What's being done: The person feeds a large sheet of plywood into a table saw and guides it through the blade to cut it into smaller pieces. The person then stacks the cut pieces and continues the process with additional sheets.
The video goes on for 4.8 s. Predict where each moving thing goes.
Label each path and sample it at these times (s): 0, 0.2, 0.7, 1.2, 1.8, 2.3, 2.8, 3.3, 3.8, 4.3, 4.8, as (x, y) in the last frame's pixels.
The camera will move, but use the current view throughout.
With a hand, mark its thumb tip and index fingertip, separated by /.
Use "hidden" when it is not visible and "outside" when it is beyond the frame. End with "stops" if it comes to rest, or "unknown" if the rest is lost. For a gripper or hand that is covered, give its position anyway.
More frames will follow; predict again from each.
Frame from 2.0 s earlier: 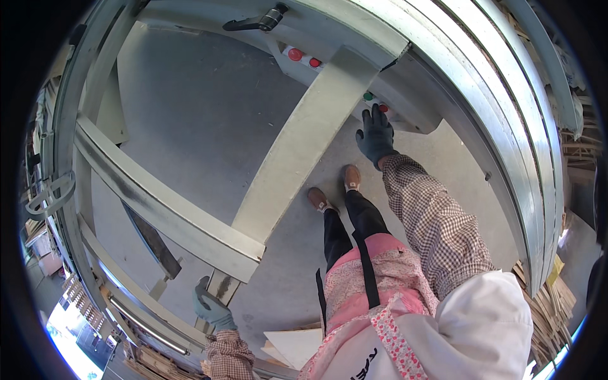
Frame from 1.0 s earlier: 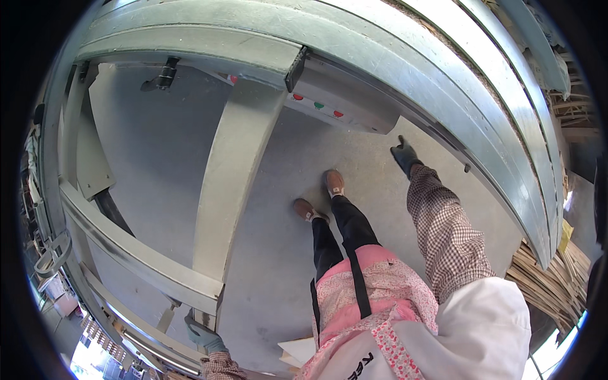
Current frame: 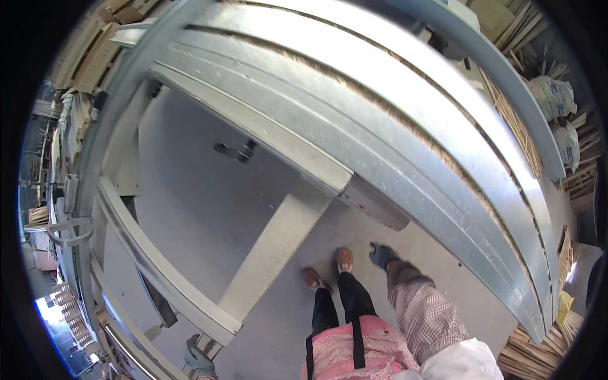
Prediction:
left hand: (191, 341)/(197, 337) (196, 337)/(199, 333) (202, 329)/(202, 329) (201, 329)/(199, 326) (193, 341)/(196, 336) (201, 336)/(196, 331) (235, 379)/(207, 377) outside outside outside outside
right hand: (371, 250)/(372, 242) (346, 269)/(345, 261) (374, 282)/(373, 271) (368, 281)/(371, 270) (369, 197)/(367, 199) (369, 192)/(366, 198) (373, 318)/(360, 309) (357, 331)/(349, 329) outside outside (242, 378)/(242, 371)

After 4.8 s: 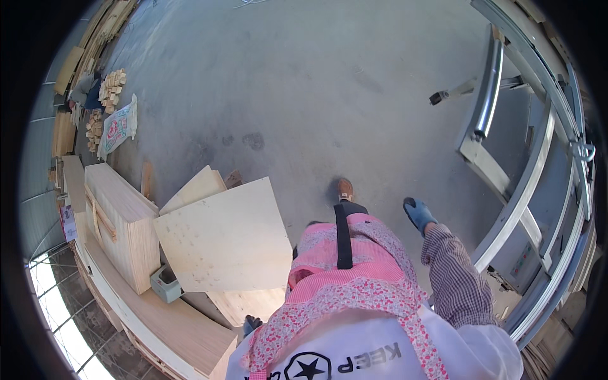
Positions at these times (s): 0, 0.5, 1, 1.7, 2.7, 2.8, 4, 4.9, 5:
metal fence extension bar with flip stop: outside outside outside outside outside outside (467, 23) stops
left hand: (256, 308)/(263, 309) (232, 215)/(240, 222) (226, 48)/(231, 55) outside outside outside outside outside outside
right hand: (404, 206)/(406, 202) (403, 157)/(402, 157) (386, 87)/(387, 93) outside outside outside outside (514, 35)/(511, 36) (516, 31)/(514, 32)

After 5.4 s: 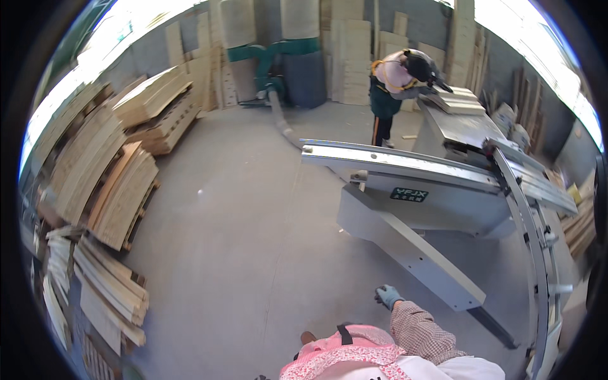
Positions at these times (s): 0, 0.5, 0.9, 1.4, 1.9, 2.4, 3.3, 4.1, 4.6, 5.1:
left hand: (262, 362)/(263, 362) (247, 268)/(248, 272) (258, 220)/(259, 226) (232, 181)/(233, 187) (261, 142)/(262, 147) (276, 124)/(276, 128) (282, 122)/(282, 126) (301, 115)/(300, 118) (330, 82)/(329, 86) (330, 88)/(329, 91)
right hand: (377, 290)/(375, 291) (378, 288)/(378, 292) (329, 174)/(335, 186) (334, 179)/(333, 188) (326, 189)/(331, 204) (324, 181)/(330, 197) (330, 152)/(332, 156) (355, 135)/(359, 140) (366, 88)/(368, 91) (375, 115)/(374, 116)

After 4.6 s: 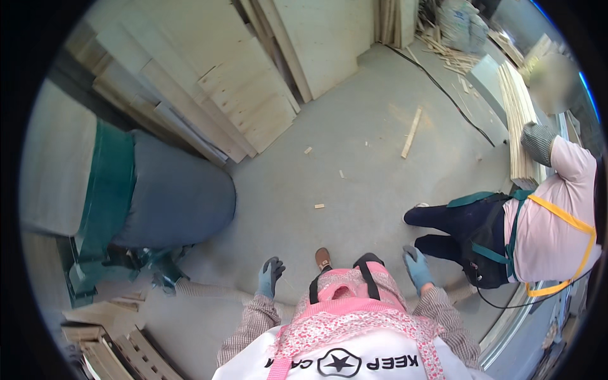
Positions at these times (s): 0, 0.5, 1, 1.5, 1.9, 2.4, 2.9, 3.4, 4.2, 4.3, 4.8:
left hand: (274, 259)/(277, 258) (272, 248)/(276, 251) (284, 182)/(284, 185) (258, 143)/(260, 149) (287, 87)/(287, 95) (378, 77)/(375, 88) (457, 76)/(459, 83) (494, 85)/(496, 95) (504, 96)/(510, 96) stops
right hand: (406, 255)/(406, 250) (422, 258)/(420, 261) (427, 155)/(424, 159) (395, 154)/(396, 161) (394, 154)/(395, 163) (475, 188)/(467, 192) (517, 193)/(506, 194) (542, 142)/(548, 142) (539, 164)/(539, 159) (540, 163)/(539, 157) (547, 145)/(549, 143)

